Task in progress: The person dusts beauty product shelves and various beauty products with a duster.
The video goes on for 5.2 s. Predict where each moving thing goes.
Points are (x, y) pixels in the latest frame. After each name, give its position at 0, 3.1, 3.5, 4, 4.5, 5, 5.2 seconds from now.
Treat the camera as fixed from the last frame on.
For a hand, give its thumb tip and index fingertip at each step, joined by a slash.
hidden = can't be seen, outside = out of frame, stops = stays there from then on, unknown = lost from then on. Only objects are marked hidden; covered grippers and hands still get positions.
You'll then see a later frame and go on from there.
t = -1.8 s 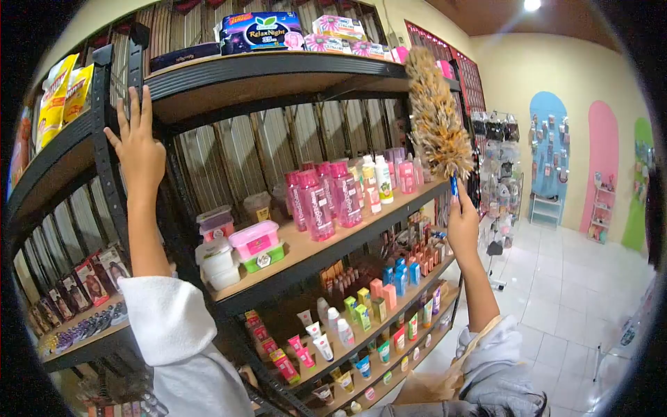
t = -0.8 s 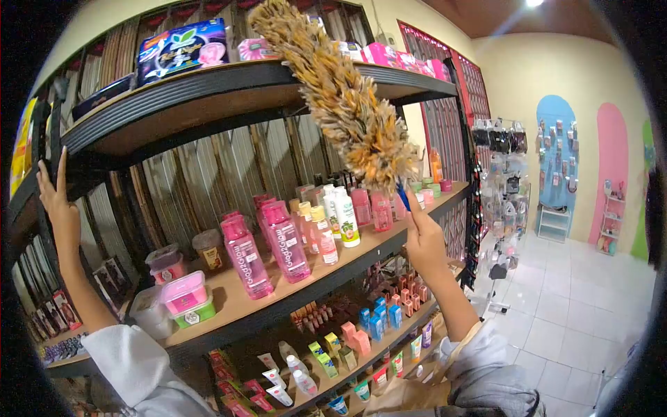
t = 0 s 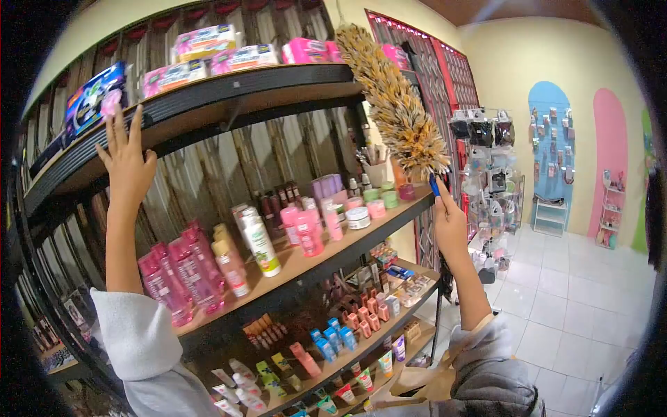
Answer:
fluffy brown duster with blue handle: (396, 106) (401, 363) (413, 363) (416, 365) (390, 342) (379, 330) (372, 336)
left hand: (139, 150)/(138, 104) (276, 284)/(280, 281) (328, 396)/(328, 383) (334, 401)/(329, 389) (336, 401)/(331, 396) stops
right hand: (439, 198)/(440, 179) (458, 327)/(472, 331) (476, 331)/(486, 337) (477, 348)/(488, 359) (472, 340)/(482, 356) (446, 338)/(456, 351) (441, 342)/(451, 354)

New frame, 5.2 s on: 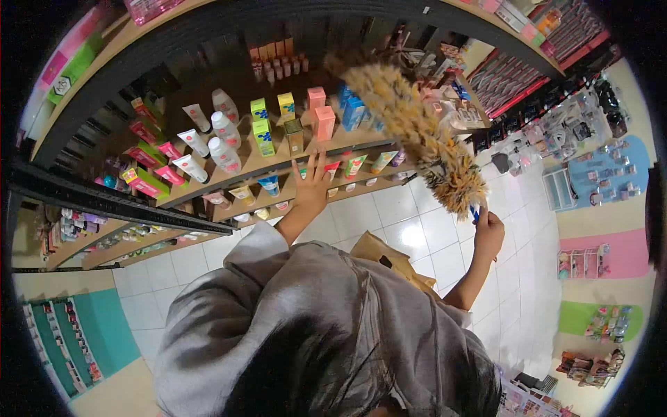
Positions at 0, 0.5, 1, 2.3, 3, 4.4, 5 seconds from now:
fluffy brown duster with blue handle: (419, 133) (424, 137) (371, 138) (520, 214) (519, 230) (550, 293) (576, 334)
left hand: (326, 187)/(325, 175) (323, 187)/(323, 177) (322, 187)/(323, 177) (468, 193)/(478, 177) (485, 174)/(493, 167) (566, 219)/(567, 220) (582, 273)/(582, 276)
right hand: (486, 205)/(479, 223) (483, 208)/(474, 227) (462, 202)/(456, 221) (535, 281)/(523, 290) (508, 277)/(497, 281) (535, 303)/(528, 305) (566, 311)/(562, 315)

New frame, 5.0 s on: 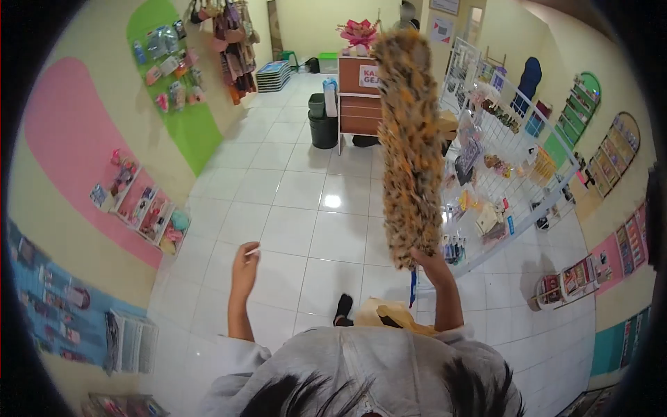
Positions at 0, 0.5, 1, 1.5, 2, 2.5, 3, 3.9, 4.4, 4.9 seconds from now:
fluffy brown duster with blue handle: (410, 151) (318, 112) (323, 96) (343, 75) (367, 79) (370, 76) (359, 72) (356, 61) (354, 60) (351, 68)
small pink jar with cartoon lid: hidden (347, 53) (347, 53) (347, 53) (347, 53) (345, 51) (346, 50) (345, 49) (351, 52) (363, 56)
left hand: (257, 254)/(256, 245) (252, 154)/(252, 148) (264, 105)/(263, 104) (306, 70)/(308, 69) (342, 51)/(339, 45) (343, 47)/(346, 39) (342, 37)/(350, 41) (340, 35)/(347, 40) (346, 42)/(351, 42) (356, 49)/(362, 46)
right hand: (414, 244)/(411, 238) (352, 147)/(354, 136) (346, 113)/(345, 104) (364, 84)/(365, 83) (377, 81)/(385, 81) (366, 71)/(373, 74) (342, 65)/(348, 68) (340, 57)/(345, 60) (339, 56)/(343, 59) (328, 62)/(333, 65)

